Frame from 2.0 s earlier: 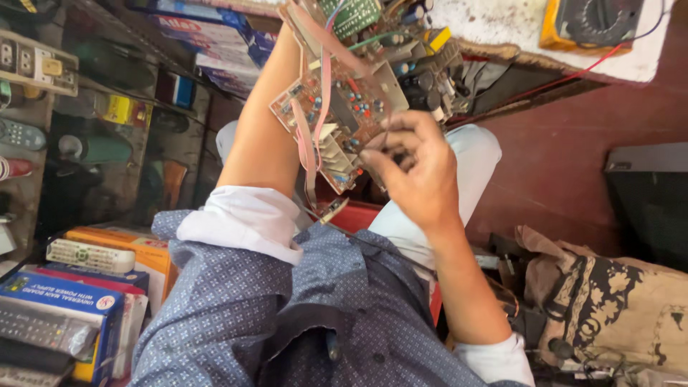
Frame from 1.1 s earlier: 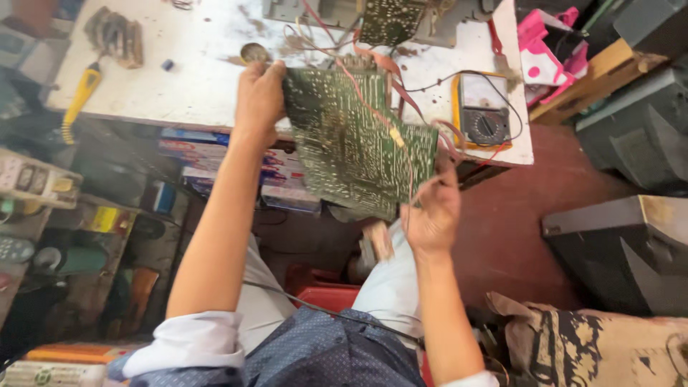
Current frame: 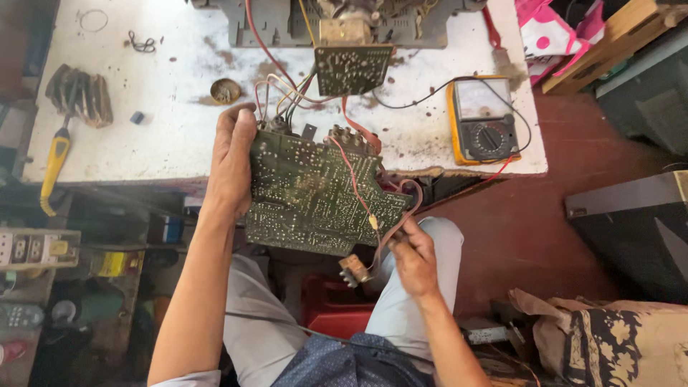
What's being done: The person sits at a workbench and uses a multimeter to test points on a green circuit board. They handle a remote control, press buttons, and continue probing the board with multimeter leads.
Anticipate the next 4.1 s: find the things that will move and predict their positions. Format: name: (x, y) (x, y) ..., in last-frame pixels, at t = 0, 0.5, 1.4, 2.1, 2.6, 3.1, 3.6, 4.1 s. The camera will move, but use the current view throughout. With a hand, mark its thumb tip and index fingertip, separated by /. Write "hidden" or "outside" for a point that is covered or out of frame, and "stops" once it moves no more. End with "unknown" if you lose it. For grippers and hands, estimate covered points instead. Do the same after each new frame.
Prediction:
large green circuit board: (317, 196) (321, 212) (339, 184) (349, 152) (351, 148) stops
small brown board on ribbon cable: (354, 270) (354, 270) (354, 270) (354, 270) (354, 270) (354, 270) (373, 235) (381, 246)
red multimeter probe lead: (497, 172) (497, 172) (497, 172) (497, 172) (497, 172) (497, 172) (497, 172) (480, 205)
left hand: (245, 113)/(260, 106) (229, 135)/(262, 124) (237, 104)/(273, 111) (285, 50)/(302, 69) (264, 95)/(286, 96) (295, 201)/(287, 203) (381, 238)/(359, 217) (389, 247)/(373, 228)
right hand: (399, 238)/(393, 208) (382, 162)/(376, 159) (373, 78)/(369, 82) (437, 109)/(432, 103) (438, 142)/(445, 125) (470, 186)/(473, 180) (451, 178)/(457, 174) (456, 230)/(458, 236)

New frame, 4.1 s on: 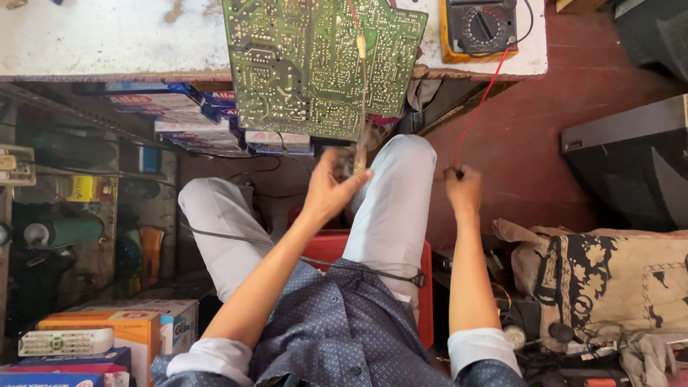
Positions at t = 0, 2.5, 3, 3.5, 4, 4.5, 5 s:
large green circuit board: (319, 56) (314, 45) (317, 24) (319, 23) (319, 41) (319, 52) (319, 52)
small brown board on ribbon cable: (353, 161) outside outside outside outside outside hidden
red multimeter probe lead: (471, 124) (482, 71) stops
left hand: (371, 174)/(355, 155) (304, 128)/(334, 136) (308, 101)/(327, 129) (314, 106)/(343, 115) (313, 122)/(342, 139) (322, 169)/(325, 171) (315, 257)/(308, 254)
right hand: (445, 161)/(447, 167) outside outside outside (457, 53)/(458, 44) (483, 112)/(489, 105) (467, 197)/(466, 191)

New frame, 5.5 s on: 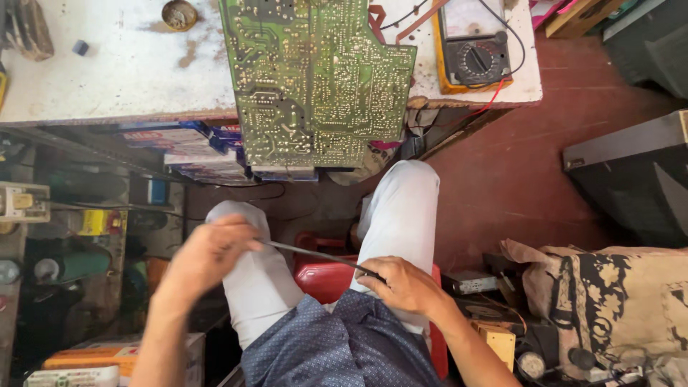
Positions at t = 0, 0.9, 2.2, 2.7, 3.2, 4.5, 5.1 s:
red multimeter probe lead: (484, 108) (484, 108) hidden hidden (471, 201) (451, 193) (437, 194)
black power cord with plug: (314, 254) (172, 215) (60, 209) (39, 187) hidden (173, 226) (173, 226)
black remote with green buttons: hidden hidden outside outside hidden hidden (138, 241)
clear plastic sleeve: hidden hidden outside outside outside hidden (166, 259)
left hand: (246, 247)/(255, 245) (125, 205)/(135, 203) (27, 192)/(30, 185) outside/(4, 171) (1, 184)/(28, 198) unknown
right hand: (359, 283)/(357, 265) (433, 157)/(435, 153) unknown

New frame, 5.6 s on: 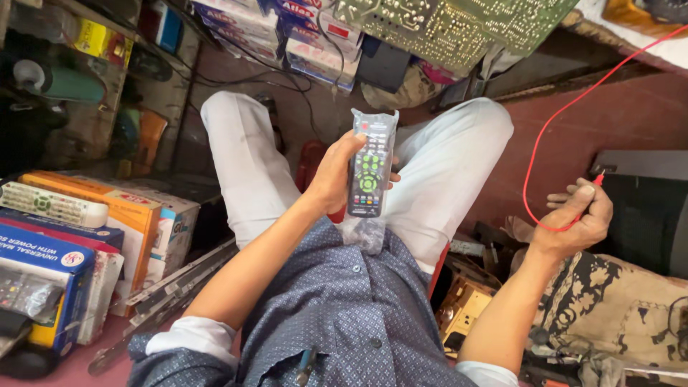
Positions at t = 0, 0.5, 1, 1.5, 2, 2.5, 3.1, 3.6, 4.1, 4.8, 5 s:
red multimeter probe lead: (532, 161) (533, 149) (536, 143) (537, 145) (538, 147) (538, 144) (539, 154) (538, 144) (536, 149) (537, 147) (531, 131)
black remote with green buttons: (370, 167) (376, 172) (368, 178) (364, 156) (365, 160) (374, 203) (364, 173) (373, 144) (369, 148) (370, 134) (368, 132)
clear plastic sleeve: (369, 183) (374, 186) (366, 190) (360, 170) (360, 175) (371, 206) (360, 188) (366, 160) (364, 162) (366, 150) (371, 154)
left hand: (359, 134)/(382, 134) (368, 129)/(390, 148) (359, 136)/(384, 155) (356, 115)/(379, 134) (357, 118)/(378, 136) (379, 182)/(391, 187) (363, 160)/(375, 135) (373, 104)/(391, 107) (366, 102)/(386, 107) (364, 88)/(385, 95) (351, 89)/(386, 101)
right hand: (588, 185)/(581, 180) (582, 184)/(574, 179) (585, 180)/(577, 176) (586, 181)/(577, 177) (585, 182)/(576, 178) (586, 182)/(579, 179) (596, 183)/(587, 177) (588, 179)/(580, 174) (584, 182)/(576, 177) (576, 183)/(572, 179) (539, 186)/(541, 183)

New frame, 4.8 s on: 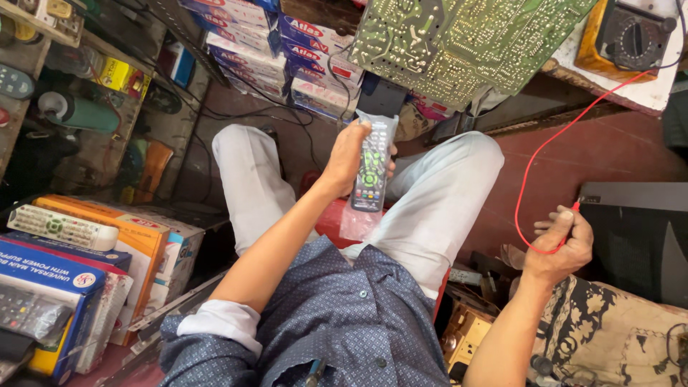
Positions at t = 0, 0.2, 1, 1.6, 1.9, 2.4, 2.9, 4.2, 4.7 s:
red multimeter probe lead: (525, 177) (519, 164) (581, 105) stops
black remote with green buttons: (372, 164) (370, 163) (358, 171) (339, 166) (336, 169) (345, 165) (350, 174) (375, 157) (376, 156)
clear plastic sleeve: (369, 178) (373, 182) (348, 149) (304, 123) (279, 110) (293, 131) (313, 117) (346, 183) (347, 181)
left hand: (365, 124)/(384, 130) (353, 124)/(385, 135) (331, 128)/(337, 122) (298, 121)/(321, 110) (277, 118)/(302, 109) (288, 141)/(322, 129) (320, 138)/(342, 127) (365, 193)/(369, 176) (366, 191)/(370, 175)
right hand: (564, 211)/(559, 208) (530, 216)/(531, 213) (405, 194)/(368, 177) (382, 206)/(359, 169) (374, 201)/(362, 181) (385, 195)/(370, 182) (372, 199)/(359, 181) (385, 117)/(379, 118) (384, 118)/(379, 117)

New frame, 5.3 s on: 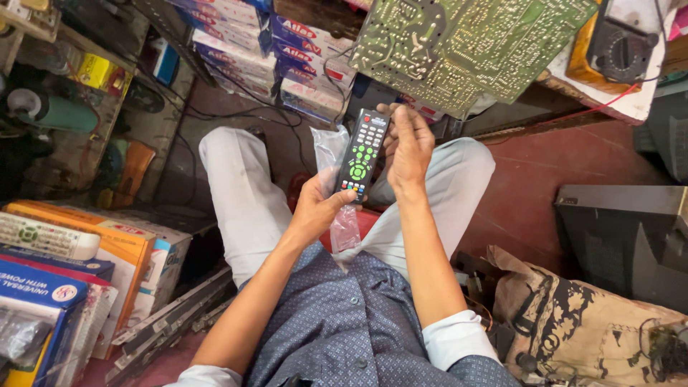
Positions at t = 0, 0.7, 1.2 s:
clear plastic sleeve: (334, 172) (333, 189) (334, 196)
right hand: (403, 110)/(393, 109) (367, 156)/(357, 135) (361, 161)/(356, 146)

